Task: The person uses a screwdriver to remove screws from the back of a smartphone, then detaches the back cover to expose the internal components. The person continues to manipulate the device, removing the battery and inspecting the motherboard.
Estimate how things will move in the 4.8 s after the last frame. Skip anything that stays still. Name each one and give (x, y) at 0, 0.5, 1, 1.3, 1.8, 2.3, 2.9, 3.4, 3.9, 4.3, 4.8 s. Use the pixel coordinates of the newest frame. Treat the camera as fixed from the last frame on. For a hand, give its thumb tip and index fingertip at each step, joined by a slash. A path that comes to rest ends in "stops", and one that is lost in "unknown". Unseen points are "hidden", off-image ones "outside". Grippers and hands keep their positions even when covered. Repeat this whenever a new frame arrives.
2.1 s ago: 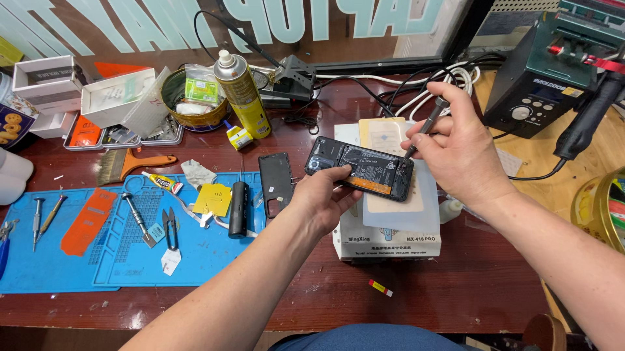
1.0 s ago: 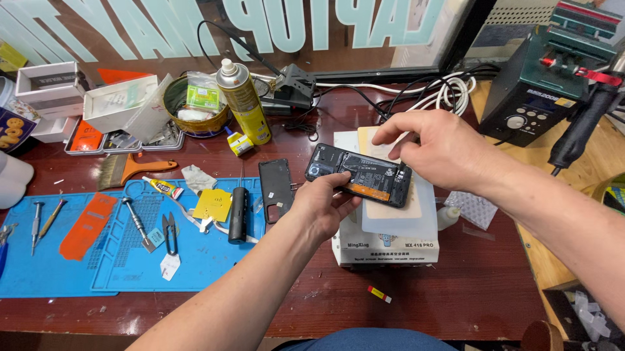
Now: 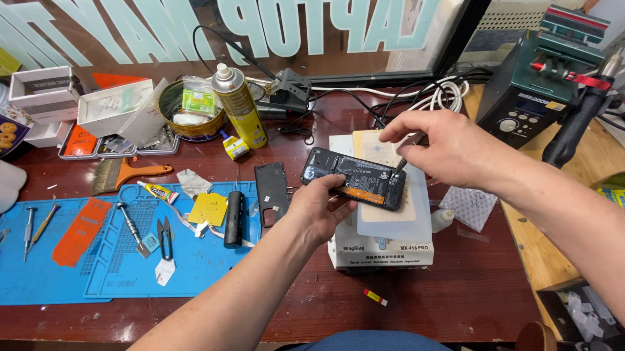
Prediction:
black smartphone with exposed battery: (353, 178) (356, 180) (357, 154) (372, 148) (378, 122) (379, 135) (365, 151) (362, 156) (363, 159) (378, 165) (395, 174)
silver precision screwdriver: (408, 152) (418, 150) (487, 208) (458, 227) (460, 217) (447, 223) hidden hidden hidden hidden hidden
black phone inner back cover frame: (353, 178) (356, 180) (357, 154) (372, 148) (378, 122) (379, 135) (365, 151) (364, 152) (368, 155) (378, 162) (395, 171)
left hand: (342, 176)/(341, 180) (343, 177)/(341, 181) (340, 140)/(344, 145) (355, 129)/(361, 134) (368, 98)/(394, 127) (398, 129)/(386, 138) (320, 118)/(387, 127) (317, 121)/(379, 131) (325, 124)/(379, 134) (331, 126)/(403, 142) (362, 129)/(421, 151)
right hand: (405, 151)/(387, 142) (413, 147)/(396, 137) (432, 154)/(419, 146) (414, 165)/(403, 175) (395, 143)/(393, 142) (399, 159)/(387, 161) (387, 200)/(389, 151) (385, 206)/(385, 174) (391, 207)/(395, 181) (402, 157)/(400, 138) (403, 134)/(404, 120)

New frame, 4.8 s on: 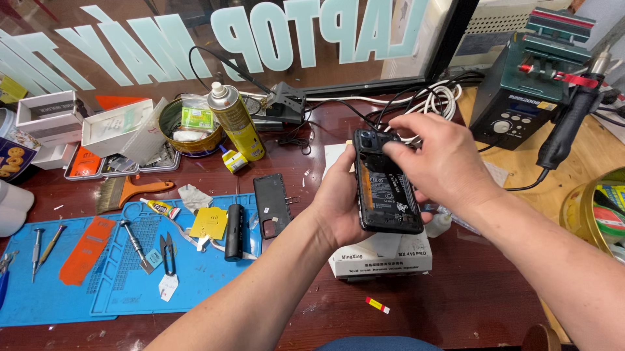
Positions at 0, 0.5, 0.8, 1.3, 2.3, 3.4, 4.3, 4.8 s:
silver precision screwdriver: hidden (418, 138) (421, 142) (418, 152) (443, 189) (447, 163) (449, 171) (452, 176)
black phone inner back cover frame: (387, 178) (386, 178) (388, 179) (385, 179) (389, 184) (406, 171) (417, 169) (422, 175)
left hand: (353, 138)/(411, 158) (348, 142)/(408, 157) (349, 140)/(415, 156) (352, 140)/(414, 157) (360, 141)/(406, 166) (346, 146)/(405, 167) (345, 145)/(398, 152) (346, 150)/(396, 155)
right hand: (392, 142)/(392, 128) (427, 108)/(426, 112) (419, 121)/(422, 120) (431, 132)/(429, 137) (360, 133)/(373, 143) (400, 115)/(384, 135) (422, 108)/(394, 133) (422, 111)/(391, 133)

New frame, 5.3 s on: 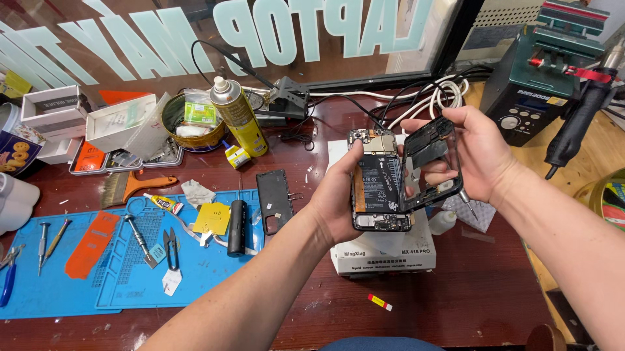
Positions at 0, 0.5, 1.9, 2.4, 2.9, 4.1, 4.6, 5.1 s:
black smartphone with exposed battery: (378, 180) (380, 183) (377, 185) (377, 185) (377, 185) (377, 185) (374, 181) (387, 162)
silver precision screwdriver: (463, 195) (470, 187) (406, 196) (398, 177) (480, 233) (449, 249) stops
black phone inner back cover frame: (431, 163) (463, 147) (362, 173) (260, 171) (273, 190) (282, 192) stops
left hand: (358, 137)/(403, 147) (378, 174)/(405, 176) (347, 165)/(355, 168) (248, 168)/(251, 169) (268, 183)/(266, 184) (357, 188)/(351, 184) (372, 189)/(360, 195) (378, 176)/(365, 174)
right hand: (446, 111)/(404, 127) (473, 97)/(428, 110) (390, 112)/(353, 122) (357, 117)/(355, 124) (481, 199)/(478, 188) (448, 162)/(443, 157) (403, 184)/(397, 174) (411, 165)/(397, 159)

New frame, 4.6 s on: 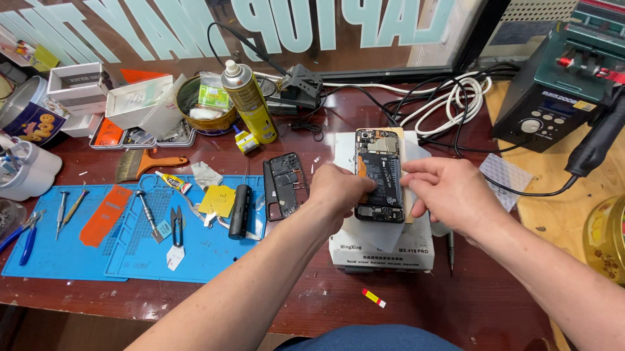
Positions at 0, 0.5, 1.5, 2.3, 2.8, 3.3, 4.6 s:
black smartphone with exposed battery: (379, 175) (392, 157) (390, 154) (396, 167) (382, 136) (362, 126) (391, 157)
left hand: (375, 184)/(363, 189) (381, 170)/(368, 168) (372, 143)/(384, 149) (372, 150)/(381, 154) (372, 143)/(371, 127) (364, 138)/(357, 117) (389, 175)/(391, 142)
right hand: (407, 181)/(402, 169) (416, 161)/(403, 155) (412, 161)/(394, 153) (418, 143)/(399, 152) (417, 141)/(398, 142) (415, 157)/(413, 133) (404, 139)/(398, 92)

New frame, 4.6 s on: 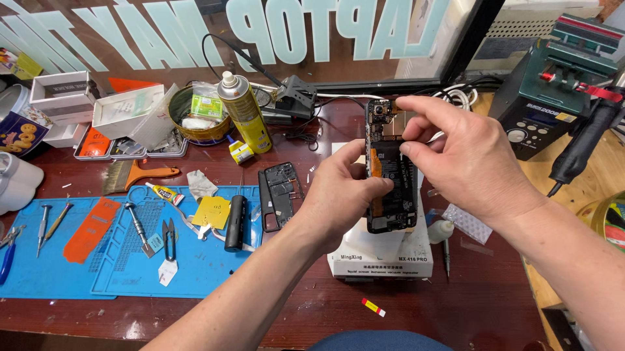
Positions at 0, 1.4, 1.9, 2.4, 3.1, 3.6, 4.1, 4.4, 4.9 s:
black smartphone with exposed battery: (392, 166) (398, 171) (402, 163) (401, 162) (401, 163) (400, 164) (399, 155) (384, 147) (372, 141)
left hand: (391, 184)/(391, 152) (398, 190)/(398, 157) (398, 183)/(397, 153) (399, 182)/(398, 151) (400, 180)/(398, 147) (402, 184)/(398, 149) (391, 164)/(391, 144) (373, 148)/(375, 135) (364, 145)/(364, 128)
right hand: (405, 148)/(399, 103) (401, 152)/(394, 110) (424, 135)/(412, 104) (422, 129)/(412, 103) (423, 141)/(425, 101) (416, 137)/(419, 111) (429, 117)/(424, 102) (430, 163)/(406, 150) (425, 168)/(400, 148)

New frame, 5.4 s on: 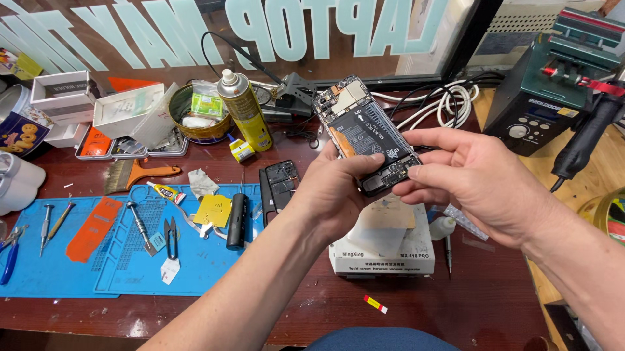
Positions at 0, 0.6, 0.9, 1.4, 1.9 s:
left hand: (378, 156)/(370, 130) (368, 150)/(364, 135) (372, 156)/(371, 141) (368, 155)/(375, 151) (367, 159)/(372, 146)
right hand: (415, 168)/(398, 140) (409, 176)/(401, 146) (415, 176)/(408, 162) (406, 189)/(397, 171) (393, 197)/(386, 183)

